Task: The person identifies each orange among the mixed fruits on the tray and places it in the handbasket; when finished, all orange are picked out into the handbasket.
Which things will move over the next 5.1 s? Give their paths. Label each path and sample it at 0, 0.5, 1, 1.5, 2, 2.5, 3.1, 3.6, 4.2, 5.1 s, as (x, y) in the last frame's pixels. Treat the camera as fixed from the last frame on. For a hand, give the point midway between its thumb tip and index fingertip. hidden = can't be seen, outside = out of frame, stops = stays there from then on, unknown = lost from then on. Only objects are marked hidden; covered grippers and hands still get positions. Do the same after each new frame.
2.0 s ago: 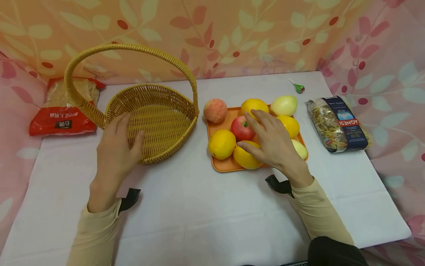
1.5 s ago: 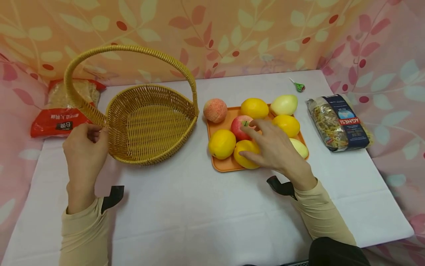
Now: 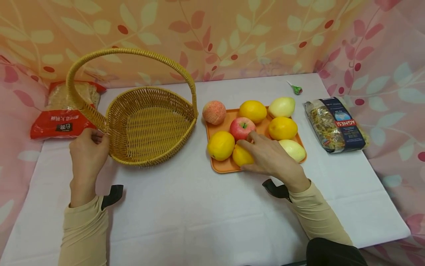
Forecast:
yellow-orange citrus fruit: (246, 155) (247, 155) (248, 152) (246, 150) (244, 145) (238, 144) (231, 143) (218, 134) (201, 128) (169, 126)
right hand: (239, 156) (241, 156) (242, 153) (241, 149) (238, 145) (233, 144) (225, 144) (213, 135) (197, 129) (163, 128)

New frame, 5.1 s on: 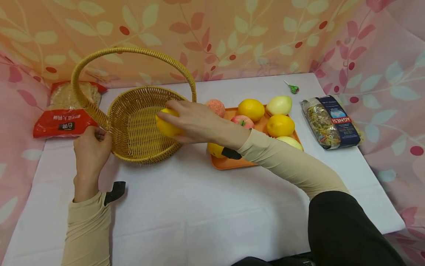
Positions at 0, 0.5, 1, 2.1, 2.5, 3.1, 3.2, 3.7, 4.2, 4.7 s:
yellow-orange citrus fruit: (171, 123) (165, 124) (163, 127) (167, 130) stops
right hand: (165, 125) (157, 128) (155, 129) (159, 130) (159, 132) (159, 130) (160, 129) (188, 118) (252, 109) (283, 122)

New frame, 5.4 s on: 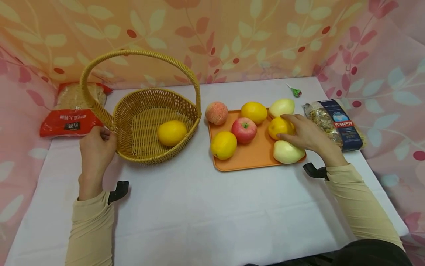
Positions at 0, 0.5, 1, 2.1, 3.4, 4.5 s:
yellow-orange citrus fruit: (282, 129) (281, 128) (282, 128) (272, 114) (210, 119) (152, 131)
right hand: (280, 126) (280, 127) (281, 126) (274, 113) (208, 121) (147, 137)

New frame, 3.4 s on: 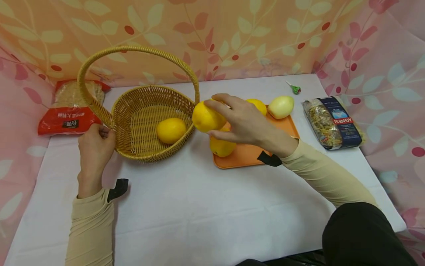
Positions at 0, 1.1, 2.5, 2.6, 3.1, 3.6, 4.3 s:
yellow-orange citrus fruit: (209, 117) (151, 129) (143, 140) (143, 140) (144, 141) (150, 142) (151, 142)
right hand: (208, 119) (146, 135) (137, 145) (137, 144) (135, 145) (144, 142) (146, 141)

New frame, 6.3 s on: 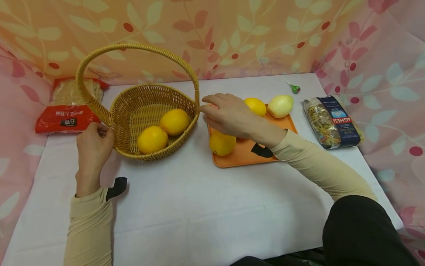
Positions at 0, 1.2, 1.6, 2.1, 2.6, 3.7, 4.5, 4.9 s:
yellow-orange citrus fruit: (254, 107) (254, 107) (252, 109) (251, 109) (254, 109) (221, 101) (178, 118) (161, 113)
right hand: (202, 115) (247, 100) (246, 105) (247, 104) (249, 104) (220, 99) (172, 116) (154, 114)

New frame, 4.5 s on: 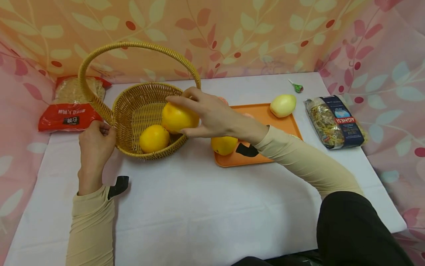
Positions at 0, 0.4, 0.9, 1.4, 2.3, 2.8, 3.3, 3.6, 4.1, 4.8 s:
yellow-orange citrus fruit: (180, 117) (162, 112) (145, 107) (136, 108) (137, 114) stops
right hand: (173, 115) (156, 113) (139, 107) (129, 108) (128, 115) (130, 122) (130, 122) (133, 118) (164, 117) (216, 140)

